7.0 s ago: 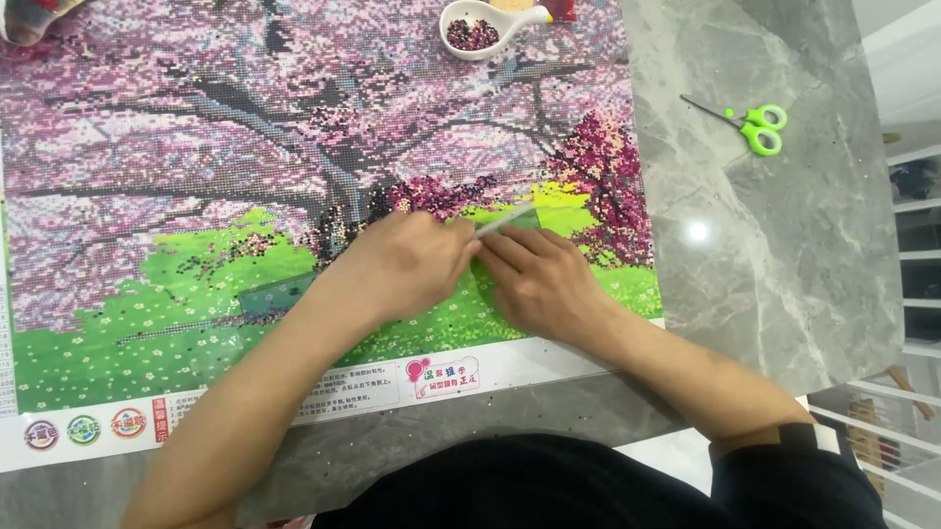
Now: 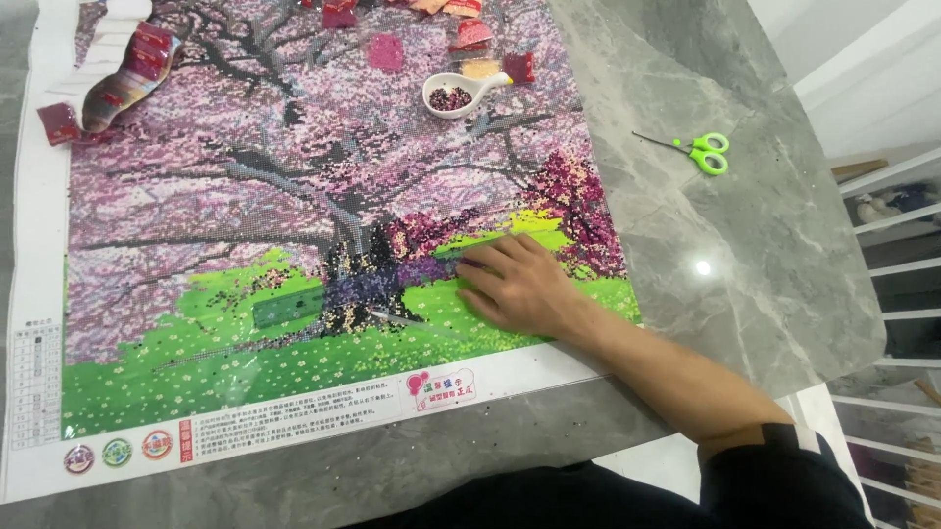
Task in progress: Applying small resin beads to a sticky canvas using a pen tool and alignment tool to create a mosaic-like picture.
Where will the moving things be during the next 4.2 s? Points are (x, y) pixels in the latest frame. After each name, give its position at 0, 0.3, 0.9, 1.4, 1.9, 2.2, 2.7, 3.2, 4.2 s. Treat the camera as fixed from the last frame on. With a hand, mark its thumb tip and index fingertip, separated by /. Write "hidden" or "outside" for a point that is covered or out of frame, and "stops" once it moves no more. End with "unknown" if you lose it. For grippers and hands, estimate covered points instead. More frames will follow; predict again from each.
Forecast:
translucent white applicator pen: (397, 317) (397, 317) (426, 321) (258, 270) (296, 281) (329, 295) (301, 315) (316, 316) (348, 315)
right hand: (457, 289)/(458, 273) (446, 324)/(463, 312) (456, 321)/(449, 316) (459, 327)/(448, 324) (453, 336)/(457, 335) (466, 349)/(456, 334) (467, 292)/(477, 282) (451, 219)/(435, 208) (451, 223)/(432, 200)

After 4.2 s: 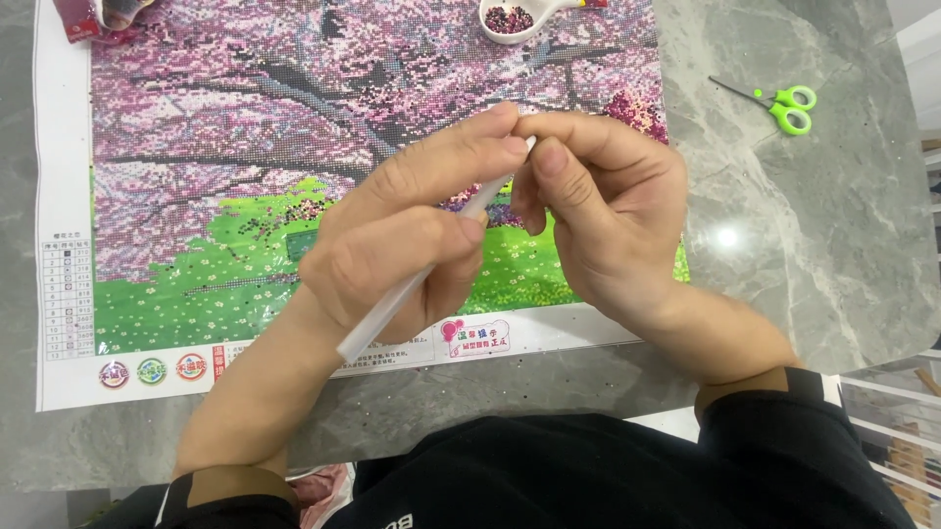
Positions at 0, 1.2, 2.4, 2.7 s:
translucent white applicator pen: (437, 250) (363, 156) (364, 109) (431, 90)
left hand: (470, 235)/(483, 229) (425, 163)/(375, 131) (406, 125)/(361, 95) (466, 107)/(452, 73)
right hand: (545, 155)/(519, 127) (539, 191)/(517, 126) (575, 92)/(572, 29) (548, 37)/(546, 36)

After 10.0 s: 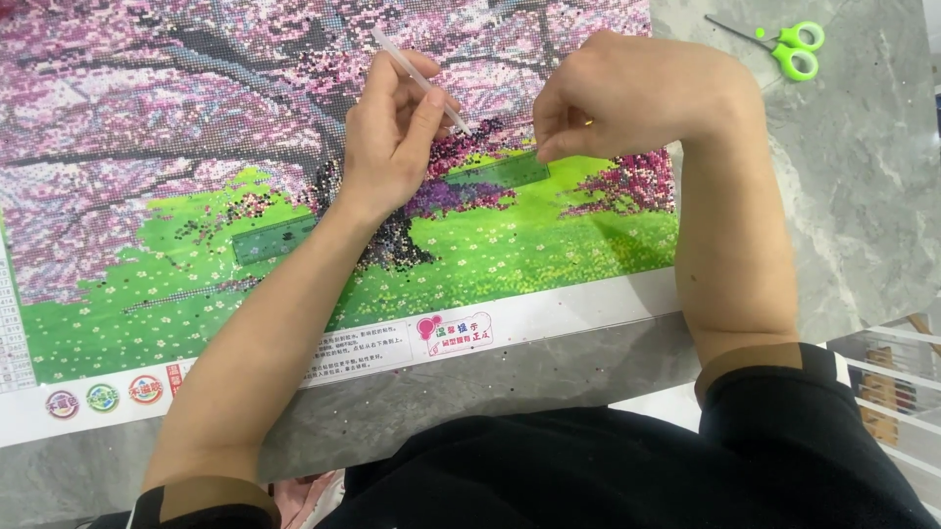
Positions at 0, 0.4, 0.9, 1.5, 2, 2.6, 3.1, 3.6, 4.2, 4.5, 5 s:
translucent white applicator pen: (422, 84) (404, 75) (359, 185) (383, 218) (386, 214) (371, 214) (457, 208) (457, 173) (468, 185) (441, 165) (422, 188)
left hand: (436, 88)/(437, 73) (421, 78)/(424, 66) (404, 197)/(367, 164) (417, 235)/(383, 209) (420, 231)/(386, 206) (408, 227)/(373, 206) (497, 227)/(502, 204) (480, 194)/(479, 179) (484, 203)/(482, 192) (468, 180)/(466, 170) (445, 206)/(447, 189)
right hand: (548, 156)/(554, 162) (512, 102)/(526, 110) (596, 215)/(597, 214) (609, 232)/(596, 222) (602, 238)/(604, 226) (631, 228)/(588, 185) (509, 198)/(526, 191) (492, 248)/(496, 234) (492, 243)/(493, 231) (495, 246)/(493, 229) (495, 241)/(490, 223)

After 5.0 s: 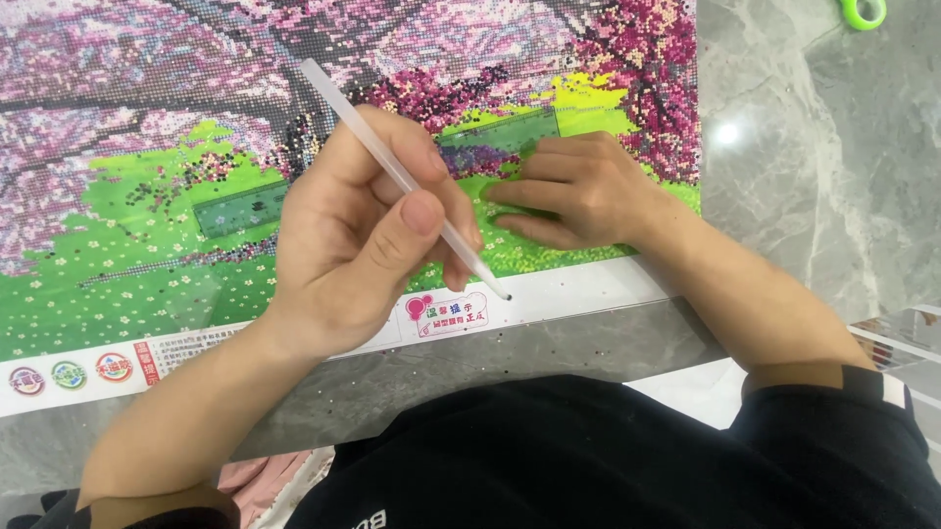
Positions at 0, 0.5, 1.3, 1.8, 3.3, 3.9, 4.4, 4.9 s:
translucent white applicator pen: (404, 179) (352, 60) (388, 75) (406, 83) (394, 52) (444, 124) (516, 214) (481, 227)
transparent blue-green ruler: (379, 172) (379, 172) (379, 172) (379, 172) (379, 172) (379, 172) (378, 167) (363, 150)
left hand: (434, 206)/(437, 178) (377, 64)/(384, 55) (427, 85)/(422, 82) (439, 87)/(443, 83) (428, 59)/(429, 55) (467, 130)/(479, 142) (507, 262)/(517, 261) outside/(762, 506)
right hand: (495, 218)/(491, 196) (491, 209)/(489, 190) (487, 185)/(489, 129) (487, 182)/(491, 115) (484, 179)/(490, 107) (485, 182)/(482, 104) (501, 151)/(509, 145) (476, 171)/(491, 103)

